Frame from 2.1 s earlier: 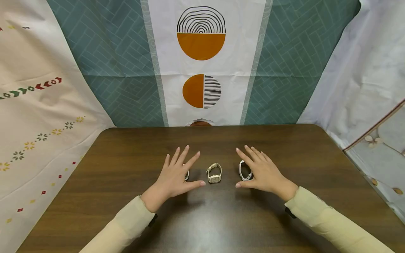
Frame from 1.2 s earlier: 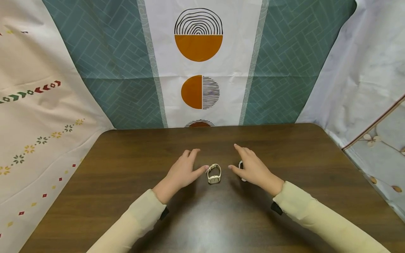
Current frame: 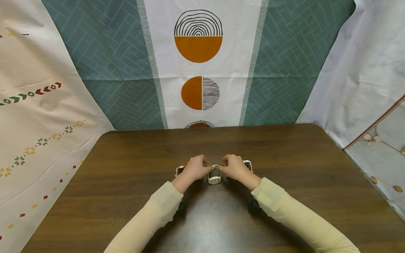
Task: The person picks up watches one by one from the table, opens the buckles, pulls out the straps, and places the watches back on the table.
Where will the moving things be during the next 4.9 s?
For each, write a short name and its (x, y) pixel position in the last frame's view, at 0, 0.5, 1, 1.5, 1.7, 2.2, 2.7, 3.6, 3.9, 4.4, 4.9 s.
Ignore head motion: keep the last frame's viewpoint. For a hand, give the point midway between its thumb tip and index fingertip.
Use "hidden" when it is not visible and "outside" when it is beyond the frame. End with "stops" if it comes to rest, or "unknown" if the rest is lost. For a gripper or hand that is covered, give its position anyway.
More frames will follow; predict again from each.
cream wristwatch: (215, 176) (214, 176) (215, 176) (216, 172) (216, 170) stops

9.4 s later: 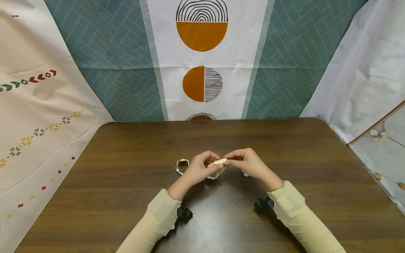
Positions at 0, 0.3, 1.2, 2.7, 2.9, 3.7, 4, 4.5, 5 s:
right hand: (223, 161) (222, 162) (223, 156) stops

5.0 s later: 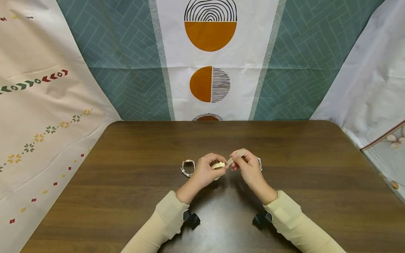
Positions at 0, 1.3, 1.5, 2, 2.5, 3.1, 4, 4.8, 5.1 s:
left hand: (225, 166) (225, 166) (224, 163) (221, 160) (220, 159) (218, 156) (214, 153) (211, 150) (208, 148)
right hand: (231, 157) (230, 154) (231, 155) (223, 163) stops

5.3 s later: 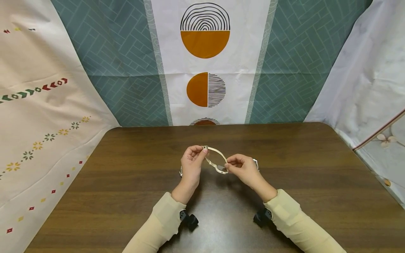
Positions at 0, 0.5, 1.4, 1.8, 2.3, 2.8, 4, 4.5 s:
cream wristwatch: (217, 162) (216, 160) (215, 165) (216, 170) (214, 173) (217, 172) stops
left hand: (203, 150) (203, 149) (206, 145) (210, 153) (210, 158) stops

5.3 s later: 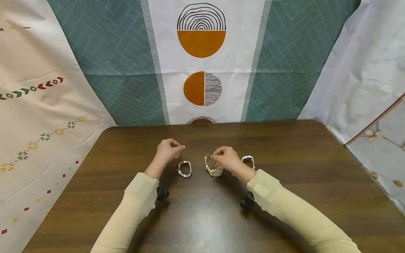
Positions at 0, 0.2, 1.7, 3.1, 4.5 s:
pale pink wristwatch: (184, 169) (184, 169) (186, 167) (188, 169) (195, 160)
left hand: (181, 148) (178, 151) (178, 170) (179, 170) (193, 160)
right hand: (210, 158) (203, 158) (187, 169) (183, 171) (202, 157)

